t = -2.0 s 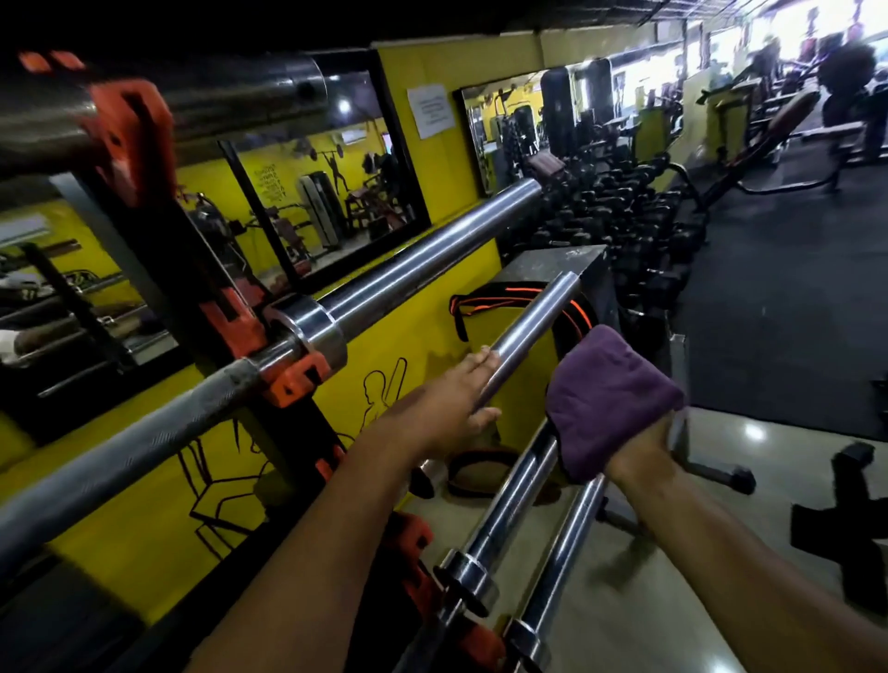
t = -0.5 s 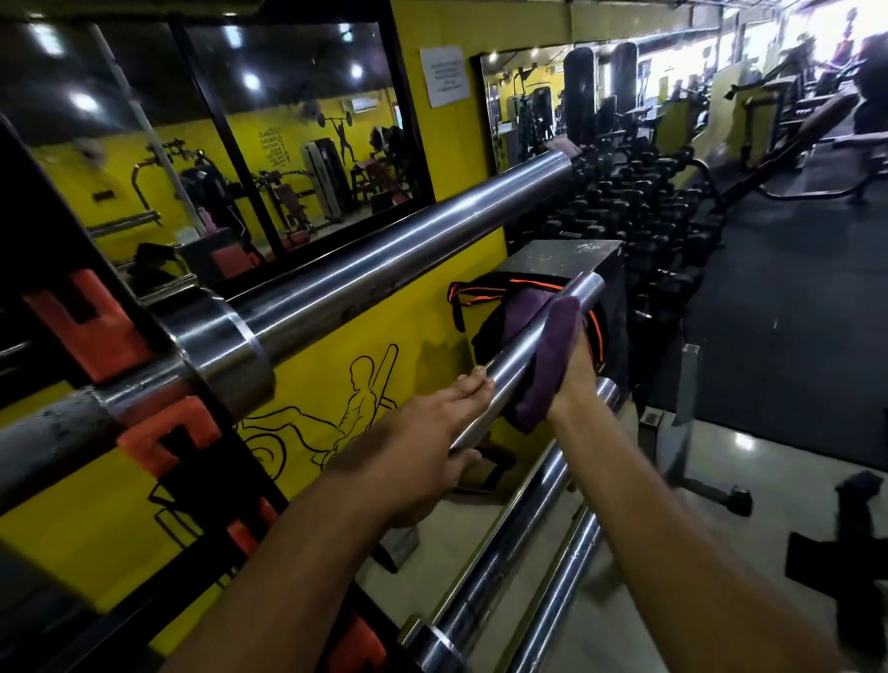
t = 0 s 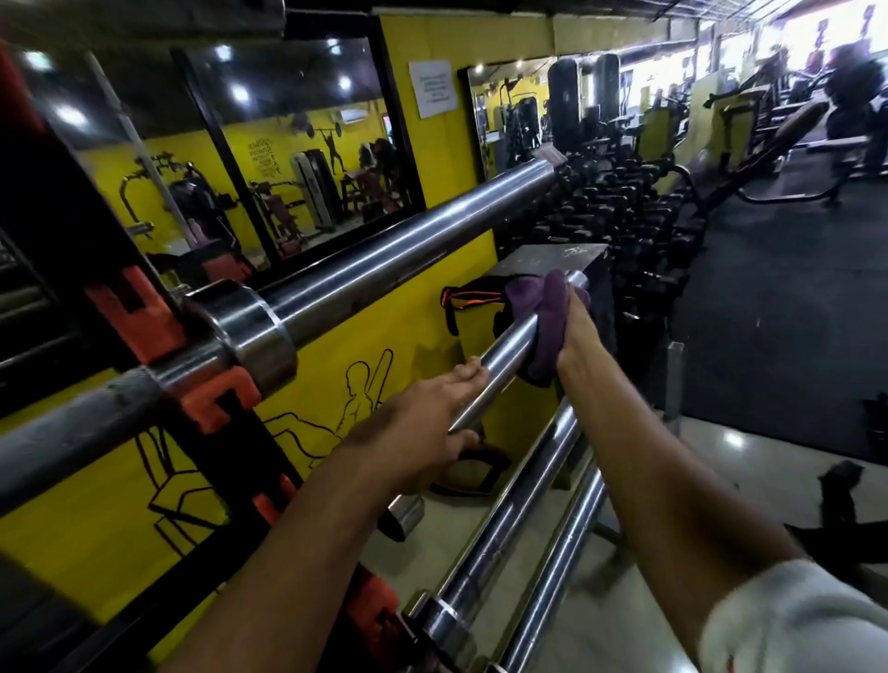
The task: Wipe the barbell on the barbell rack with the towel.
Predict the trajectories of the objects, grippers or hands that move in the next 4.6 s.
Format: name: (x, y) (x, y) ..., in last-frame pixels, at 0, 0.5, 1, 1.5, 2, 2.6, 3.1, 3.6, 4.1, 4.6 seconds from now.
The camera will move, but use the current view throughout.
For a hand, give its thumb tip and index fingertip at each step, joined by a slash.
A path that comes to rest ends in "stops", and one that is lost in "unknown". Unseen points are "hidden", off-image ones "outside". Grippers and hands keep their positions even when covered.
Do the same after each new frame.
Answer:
purple towel: (541, 319) (519, 348) (497, 378) (469, 412) (473, 419) (450, 456) (467, 582) (460, 514) (377, 474) (387, 475)
left hand: (478, 431)/(491, 356) (433, 491)/(445, 423) (419, 503)/(423, 426) (384, 530)/(396, 449) (294, 670)/(323, 562) (270, 670)/(305, 568) (274, 666)/(301, 565) outside/(302, 574) (268, 672)/(296, 572) (271, 667)/(299, 570)
right hand: (545, 289)/(534, 298) (522, 292)/(506, 321) (504, 315)/(495, 337) (461, 363)/(491, 379) (467, 358)/(467, 382) (451, 385)/(444, 413) (432, 488)/(429, 531) (403, 483)/(435, 451) (314, 480)/(350, 482) (334, 451)/(360, 455)

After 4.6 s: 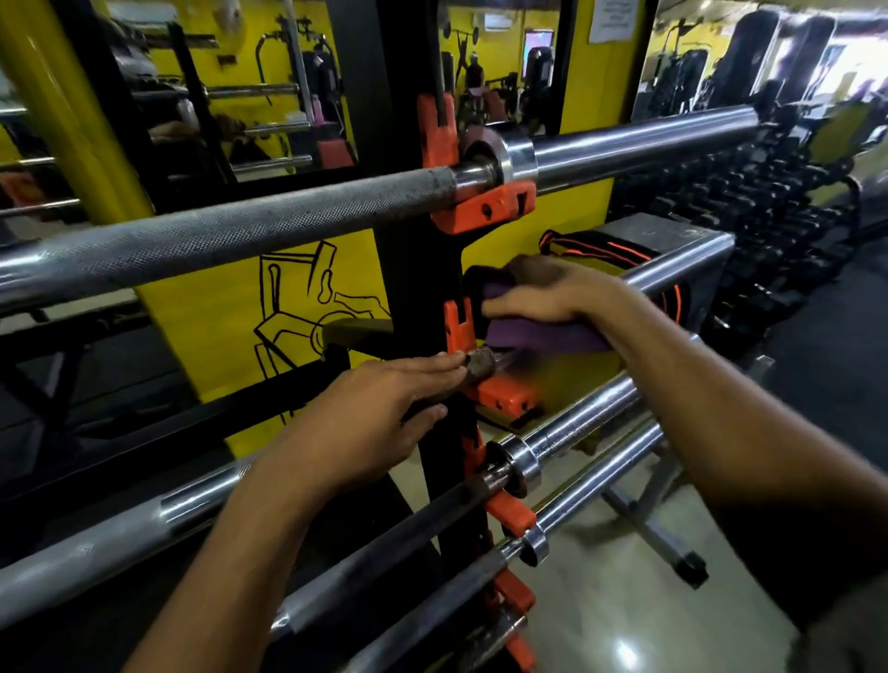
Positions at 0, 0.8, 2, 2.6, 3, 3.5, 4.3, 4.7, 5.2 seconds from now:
purple towel: (534, 327) (563, 447) (543, 400) (556, 463) (527, 482) (513, 557) outside outside (456, 385)
left hand: (444, 406)/(474, 356) (446, 408)/(473, 359) (456, 405)/(464, 361) (450, 409)/(467, 358) (451, 410)/(467, 357) (509, 519)/(468, 429) (270, 626)/(297, 600) (254, 650)/(281, 598) (4, 659)/(104, 545)
right hand: (496, 297)/(521, 304) (596, 390)/(562, 383) (510, 355)/(547, 377) (532, 400)/(541, 435) (499, 426)/(527, 453) (482, 523)/(487, 527) outside/(422, 633) unknown

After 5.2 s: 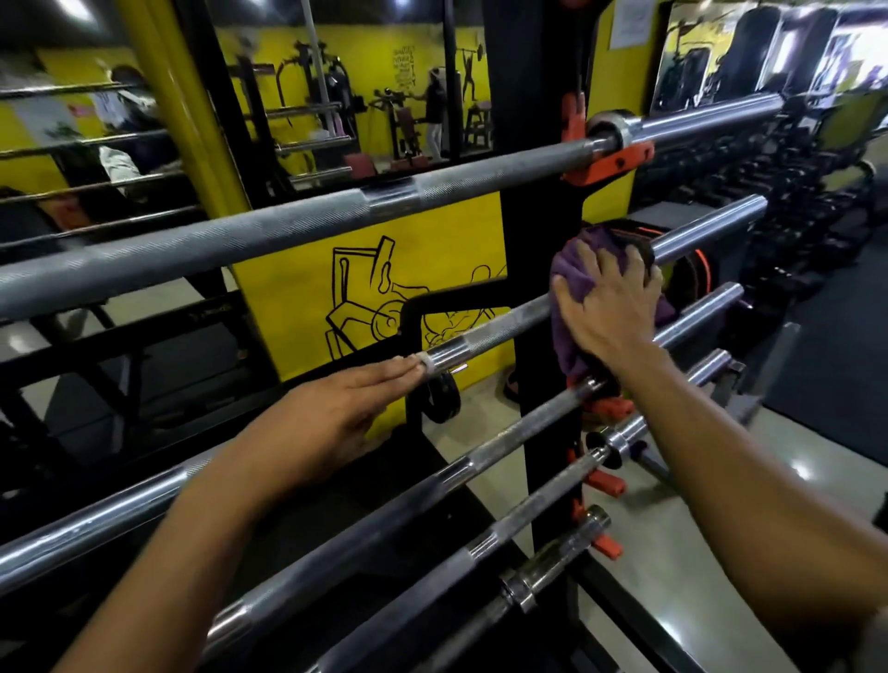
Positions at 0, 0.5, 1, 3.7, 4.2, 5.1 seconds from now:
purple towel: (586, 294) (481, 351) (534, 317) (490, 335) (436, 328) (482, 381)
left hand: (385, 417)/(427, 359) (375, 404)/(423, 363) (380, 401)/(419, 355) (384, 402)/(417, 361) (376, 399)/(395, 368) (382, 407)/(374, 367)
right hand: (559, 281)/(586, 255) (457, 353)/(467, 322) (512, 293)/(516, 288) (544, 310)/(523, 325) (413, 365)/(420, 329) (495, 440)/(460, 407)

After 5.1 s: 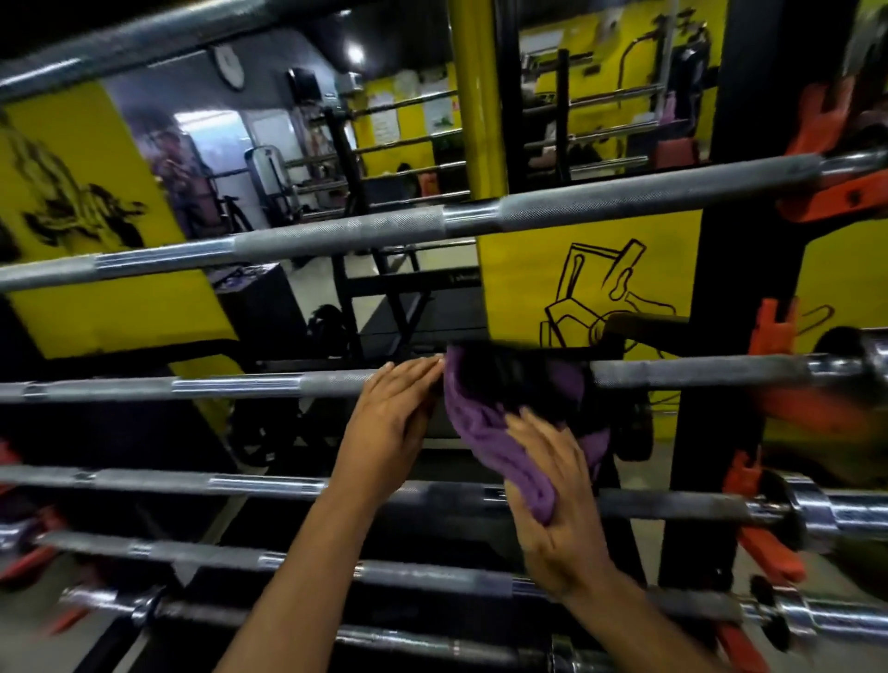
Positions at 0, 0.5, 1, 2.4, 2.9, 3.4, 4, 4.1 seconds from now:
purple towel: (520, 416) (517, 421) (462, 328) (298, 387) (354, 384) (199, 383) (215, 383) (191, 386)
left hand: (427, 395)/(441, 360) (415, 398)/(437, 359) (320, 362)/(330, 345) (190, 389)/(168, 359) (191, 387)/(168, 358) (132, 398)/(126, 369) (123, 401)/(126, 370) (119, 402)/(125, 372)
right hand: (497, 477)/(490, 430) (567, 402)/(538, 398) (432, 421)/(416, 329) (314, 403)/(299, 355) (354, 415)/(344, 356) (186, 414)/(203, 371) (198, 419)/(214, 367) (178, 418)/(195, 366)

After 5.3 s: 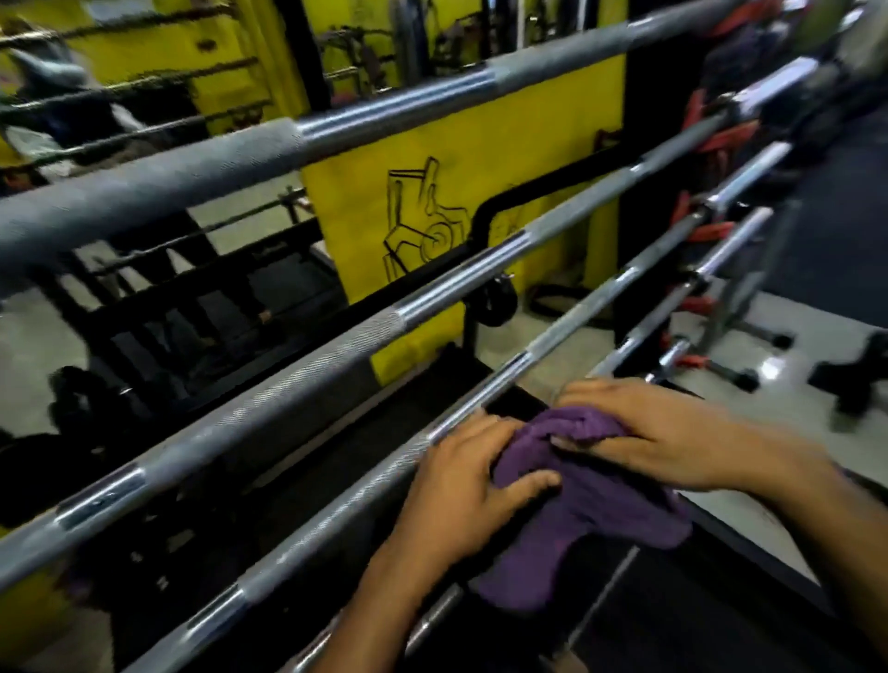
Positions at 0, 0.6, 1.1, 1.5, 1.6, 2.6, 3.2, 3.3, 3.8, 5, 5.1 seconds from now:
purple towel: (576, 497) (681, 446) (665, 430) (699, 447) (693, 454) (638, 491) (554, 525) (555, 549) (601, 538) (587, 558) (590, 550)
left hand: (572, 485)/(557, 461) (689, 541)/(699, 439) (624, 373)/(620, 356) (585, 378)/(571, 399) (580, 394)/(579, 417) (578, 493)/(580, 467) (586, 480)/(604, 449) (577, 473)/(606, 442) (569, 501)/(562, 487) (542, 442)/(554, 436) (540, 433)/(553, 407)
right hand: (573, 437)/(543, 396) (727, 443)/(660, 419) (733, 390)/(638, 362) (850, 410)/(741, 395) (853, 418)/(738, 401) (666, 460)/(680, 403) (607, 492)/(600, 486) (601, 499)/(592, 492) (620, 511)/(606, 492) (663, 486)/(641, 485) (667, 478)/(648, 480)

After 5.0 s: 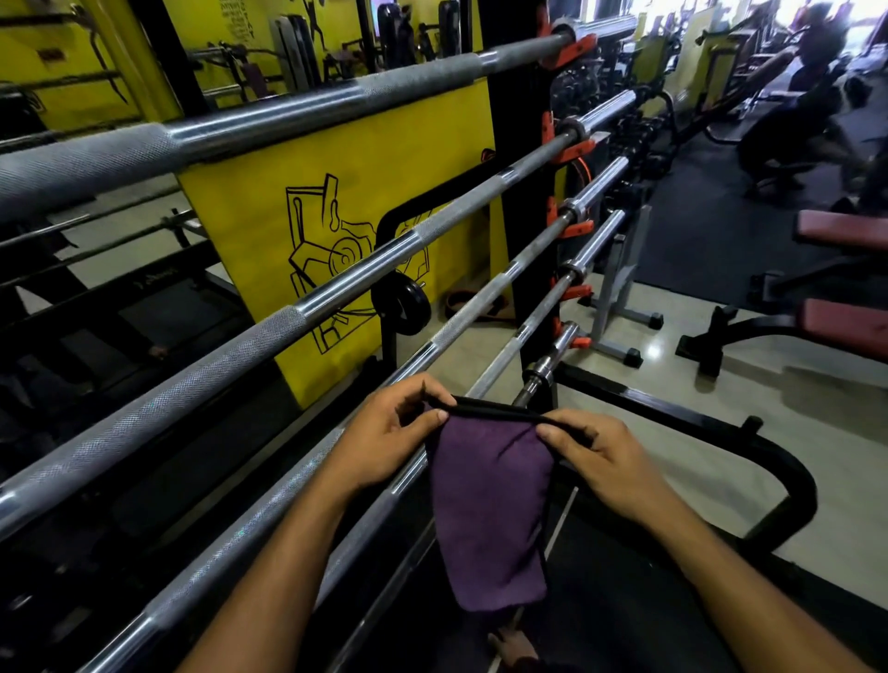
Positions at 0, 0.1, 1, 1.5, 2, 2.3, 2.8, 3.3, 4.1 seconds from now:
purple towel: (490, 502) (491, 495) (507, 545) (499, 509) (495, 384) (492, 428) (508, 402) (539, 323) (450, 212)
left hand: (443, 412)/(452, 404) (440, 404)/(448, 379) (475, 508)/(484, 497) (470, 481)/(469, 448) (446, 359)/(444, 350) (449, 341)/(477, 360) (491, 345)/(498, 331) (490, 231)/(495, 191) (379, 270)/(413, 234)
right hand: (541, 428)/(527, 433) (542, 420)/(531, 427) (532, 505)/(522, 495) (528, 472)/(520, 441) (551, 373)/(545, 353) (550, 350)/(516, 372) (631, 347)/(555, 353) (564, 319)/(547, 324) (471, 193)/(440, 195)

